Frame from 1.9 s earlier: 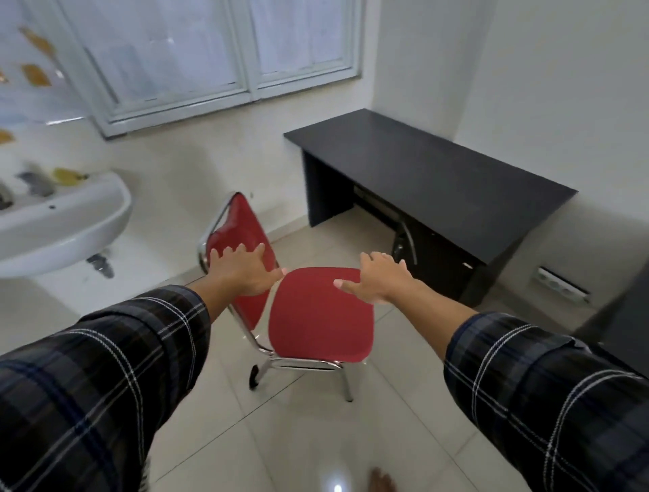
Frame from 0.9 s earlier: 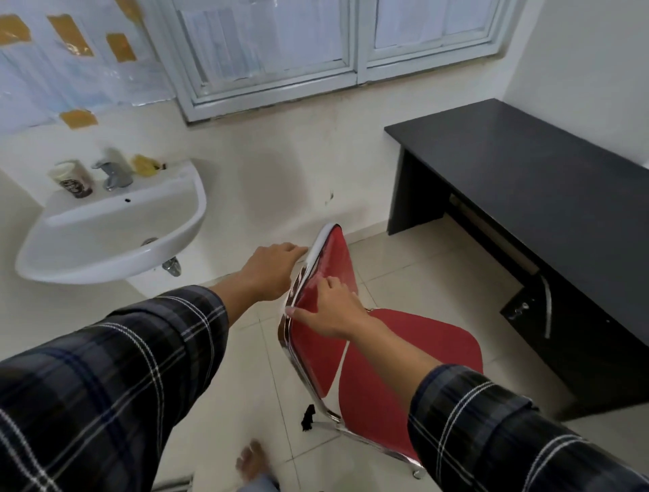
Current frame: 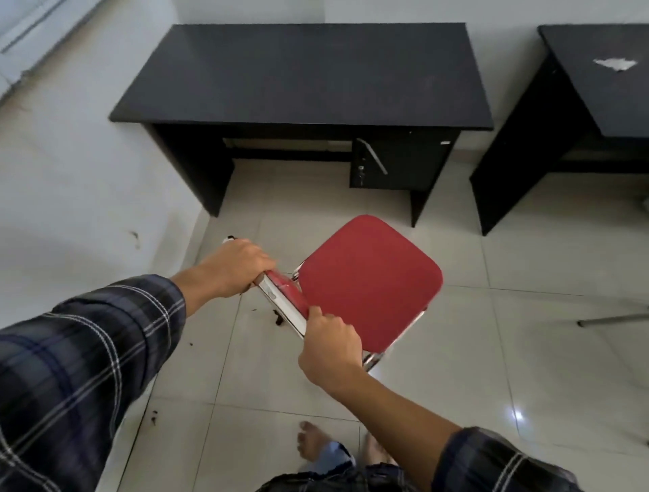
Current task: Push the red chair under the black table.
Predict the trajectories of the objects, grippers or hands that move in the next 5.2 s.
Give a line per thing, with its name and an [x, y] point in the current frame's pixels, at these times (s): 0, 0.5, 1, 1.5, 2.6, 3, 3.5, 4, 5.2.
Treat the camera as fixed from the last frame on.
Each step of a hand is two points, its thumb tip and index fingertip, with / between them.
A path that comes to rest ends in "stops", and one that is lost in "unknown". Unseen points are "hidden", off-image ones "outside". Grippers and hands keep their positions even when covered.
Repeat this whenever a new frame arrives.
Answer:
red chair with chrome frame: [345, 289] [344, 303] [348, 305] [326, 292] [289, 233] [270, 199] [258, 171] [247, 151] [231, 137]
left hand: [257, 275]/[271, 274] [296, 357]/[280, 326] [266, 302]/[262, 303] [241, 324]/[248, 323] [205, 237]/[211, 234] [193, 188]/[193, 187] [187, 150]/[188, 151] [179, 117]/[179, 118] [173, 97]/[176, 100]
right hand: [314, 343]/[312, 320] [341, 385]/[331, 357] [350, 364]/[350, 378] [350, 354]/[356, 353] [321, 234]/[320, 232] [293, 181]/[293, 185] [278, 139]/[278, 142] [261, 116]/[261, 117] [252, 105]/[253, 108]

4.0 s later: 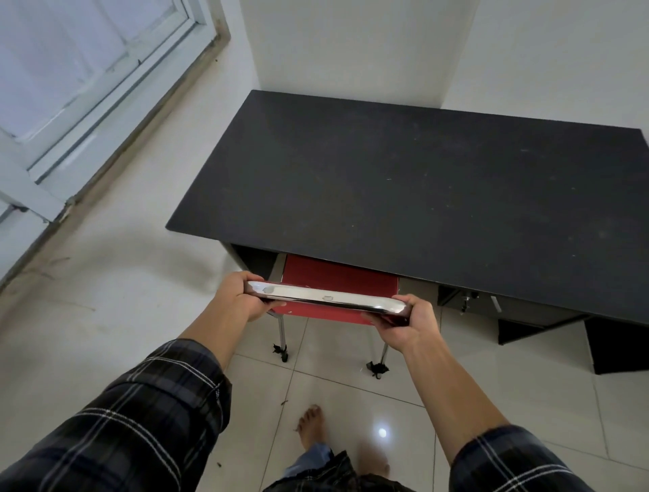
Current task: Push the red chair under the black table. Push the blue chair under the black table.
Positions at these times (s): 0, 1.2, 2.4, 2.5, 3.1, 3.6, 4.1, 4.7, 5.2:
red chair with chrome frame: [333, 287] [314, 272] [292, 246] stops
left hand: [265, 289]/[265, 287] [259, 247]/[260, 243] [465, 364]/[432, 313] [563, 445]/[533, 379] outside unknown
right hand: [385, 300]/[382, 297] [369, 273]/[367, 272] [512, 441]/[547, 425] outside outside unknown

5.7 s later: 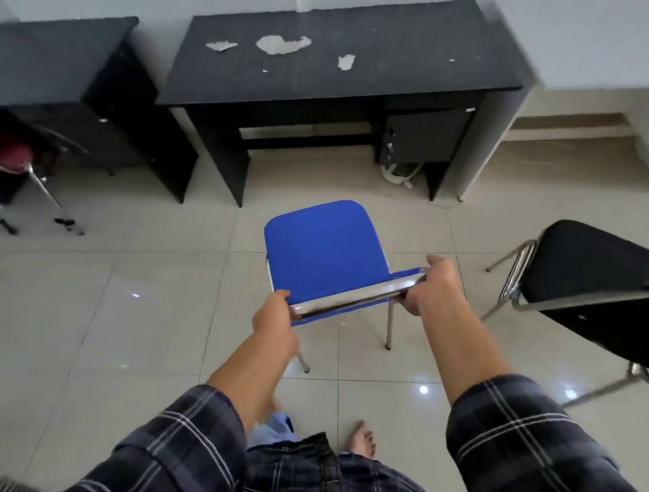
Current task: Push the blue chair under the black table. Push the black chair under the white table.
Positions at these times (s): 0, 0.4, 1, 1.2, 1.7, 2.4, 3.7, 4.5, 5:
blue chair with chrome frame: [333, 269] [332, 270] [321, 247] [314, 230] [305, 195] [292, 164] [283, 163] [314, 154] [314, 154]
left hand: [291, 293]/[291, 304] [306, 299]/[302, 298] [267, 241]/[264, 238] [253, 207]/[251, 204] [242, 140]/[240, 140] [233, 86]/[233, 91] [212, 72]/[211, 69] [301, 99]/[288, 90] [551, 199]/[551, 174]
right hand: [421, 258]/[412, 268] [414, 268]/[408, 264] [372, 226]/[367, 226] [353, 199]/[350, 200] [331, 140]/[328, 144] [309, 84]/[310, 98] [285, 74]/[285, 86] [350, 129]/[376, 134] [547, 240]/[612, 252]

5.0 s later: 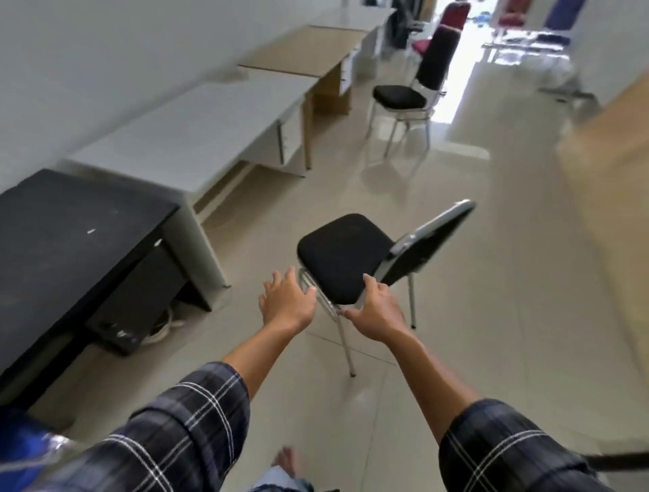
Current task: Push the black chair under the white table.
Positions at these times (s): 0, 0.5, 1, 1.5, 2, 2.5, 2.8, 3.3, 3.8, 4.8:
black chair with chrome frame: [365, 259] [365, 259] [360, 262] [362, 259] [366, 254] [370, 255] [361, 244] [338, 222] [313, 190] [253, 156]
left hand: [312, 284]/[288, 266] [419, 223]/[402, 211] [430, 206]/[419, 210] [401, 226]/[408, 241] [407, 230]/[408, 241] [405, 240]/[394, 248] [378, 229]/[369, 236] [339, 204]/[331, 212] [308, 168]/[302, 176] [239, 143]/[238, 144]
right hand: [343, 308]/[368, 274] [432, 232]/[454, 216] [446, 200]/[460, 194] [459, 197]/[455, 209] [461, 204]/[458, 207] [458, 206]/[447, 217] [437, 199]/[426, 210] [397, 182]/[387, 193] [357, 148]/[351, 163] [270, 116]/[269, 126]

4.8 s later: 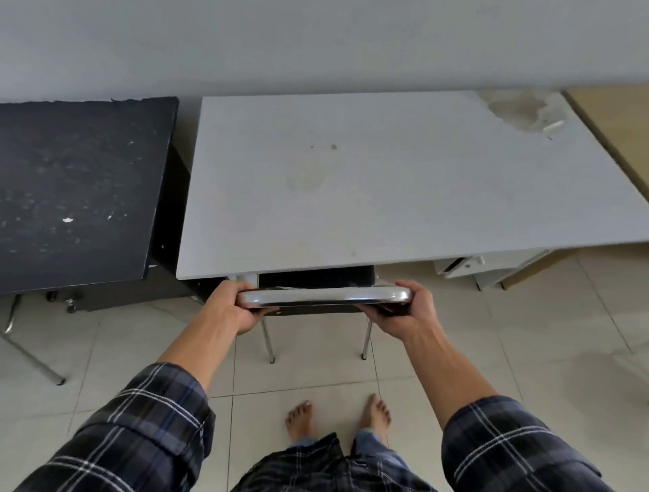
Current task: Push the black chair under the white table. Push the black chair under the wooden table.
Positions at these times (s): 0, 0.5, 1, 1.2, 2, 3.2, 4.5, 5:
black chair with chrome frame: [320, 291] [317, 292] [318, 291] [322, 290] [289, 270] stops
left hand: [262, 293]/[260, 291] [274, 279]/[269, 275] [274, 278]/[270, 276] [258, 278]/[257, 273] [506, 368]/[482, 318] outside outside outside
right hand: [386, 286]/[376, 291] [393, 267]/[384, 269] [394, 264]/[383, 270] [404, 266]/[404, 272] [590, 412]/[617, 398] outside outside outside

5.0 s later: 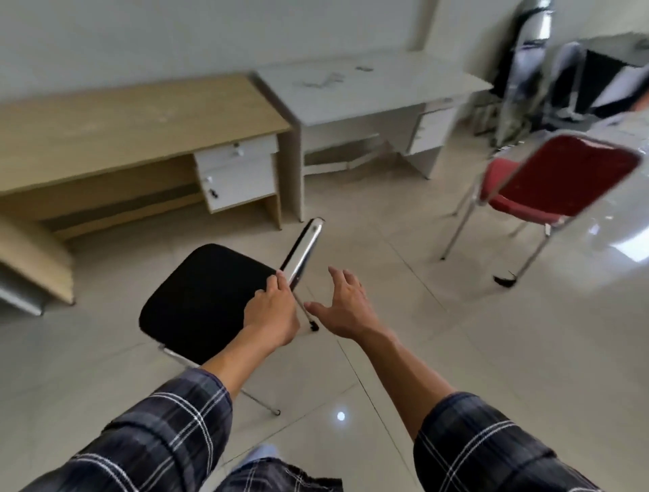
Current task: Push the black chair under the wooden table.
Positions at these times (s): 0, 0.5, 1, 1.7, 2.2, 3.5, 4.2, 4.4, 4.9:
black chair with chrome frame: [228, 299] [235, 304] [228, 304] [229, 311] [231, 314] [154, 275] [123, 252] [117, 250] [108, 252]
left hand: [292, 307]/[276, 267] [301, 264]/[280, 266] [255, 284]/[267, 299] [259, 306]/[261, 307] [246, 306]/[243, 310] [82, 242]/[82, 250] outside outside outside
right hand: [305, 303]/[332, 264] [296, 245]/[297, 232] [299, 219]/[305, 242] [309, 227]/[309, 232] [295, 233]/[291, 236] [173, 197]/[175, 201] [99, 167]/[111, 176] [84, 164]/[96, 174] [63, 162]/[71, 168]

